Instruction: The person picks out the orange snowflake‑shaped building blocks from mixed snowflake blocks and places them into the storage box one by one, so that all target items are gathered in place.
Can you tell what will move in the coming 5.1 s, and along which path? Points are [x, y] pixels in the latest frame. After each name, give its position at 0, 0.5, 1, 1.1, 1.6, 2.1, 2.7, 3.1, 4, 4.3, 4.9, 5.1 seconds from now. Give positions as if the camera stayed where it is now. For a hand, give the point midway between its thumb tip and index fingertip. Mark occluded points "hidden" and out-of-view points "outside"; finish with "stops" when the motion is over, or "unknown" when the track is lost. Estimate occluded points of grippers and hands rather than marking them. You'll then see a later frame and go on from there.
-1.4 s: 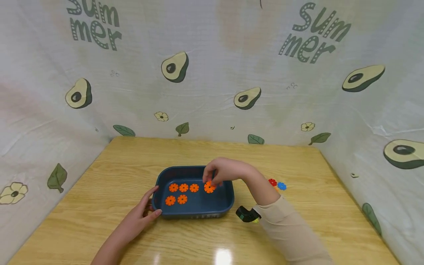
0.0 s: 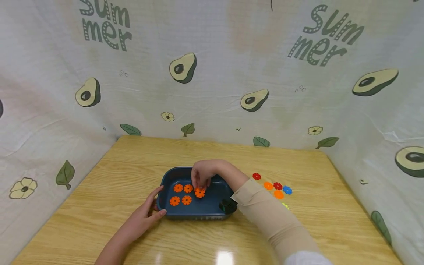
right hand: [198, 190] [198, 194] [198, 198] [197, 198] [197, 197] [200, 194] [212, 191] [229, 192] [261, 193] [269, 195] [276, 204] [276, 204]

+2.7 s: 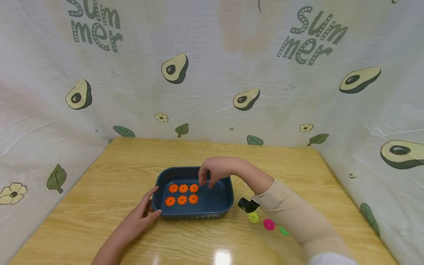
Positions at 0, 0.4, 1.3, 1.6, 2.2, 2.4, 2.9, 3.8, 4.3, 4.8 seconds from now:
orange snowflake block: hidden [268, 196] [268, 196] [268, 196] [268, 196] [267, 196] [267, 196] [267, 195] [267, 193] [259, 189]
right hand: [205, 190] [223, 190] [254, 190] [262, 191] [269, 200] [269, 201] [270, 201] [271, 200] [268, 198] [259, 193]

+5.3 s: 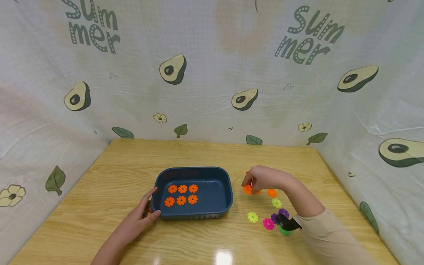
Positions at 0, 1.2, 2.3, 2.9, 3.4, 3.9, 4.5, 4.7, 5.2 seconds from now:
orange snowflake block: [248, 189] [215, 183] [205, 183] [205, 187] stops
right hand: [249, 193] [217, 185] [206, 184] [204, 188] [204, 190] stops

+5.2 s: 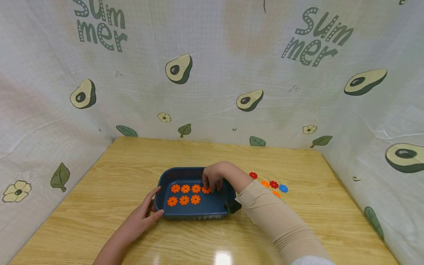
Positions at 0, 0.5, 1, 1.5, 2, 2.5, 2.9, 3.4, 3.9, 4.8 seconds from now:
right hand: [209, 193] [212, 191] [222, 189] [239, 187] [256, 189] [271, 192] [277, 195] [278, 197] stops

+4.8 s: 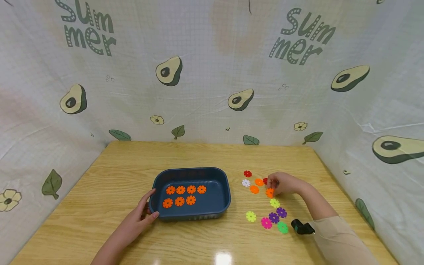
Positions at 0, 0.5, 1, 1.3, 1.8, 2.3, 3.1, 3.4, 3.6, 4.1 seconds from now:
orange snowflake block: [270, 193] [266, 190] [251, 184] [239, 184] [221, 186] [209, 190] [202, 195] stops
right hand: [274, 195] [268, 190] [252, 184] [240, 182] [222, 186] [210, 191] [202, 196] stops

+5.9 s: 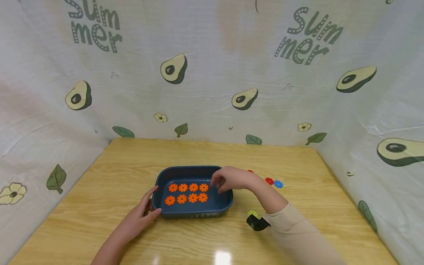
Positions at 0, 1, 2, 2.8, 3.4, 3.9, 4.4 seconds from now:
right hand: [216, 193] [250, 189] [257, 191] [258, 192] [259, 193] [259, 194] [254, 193]

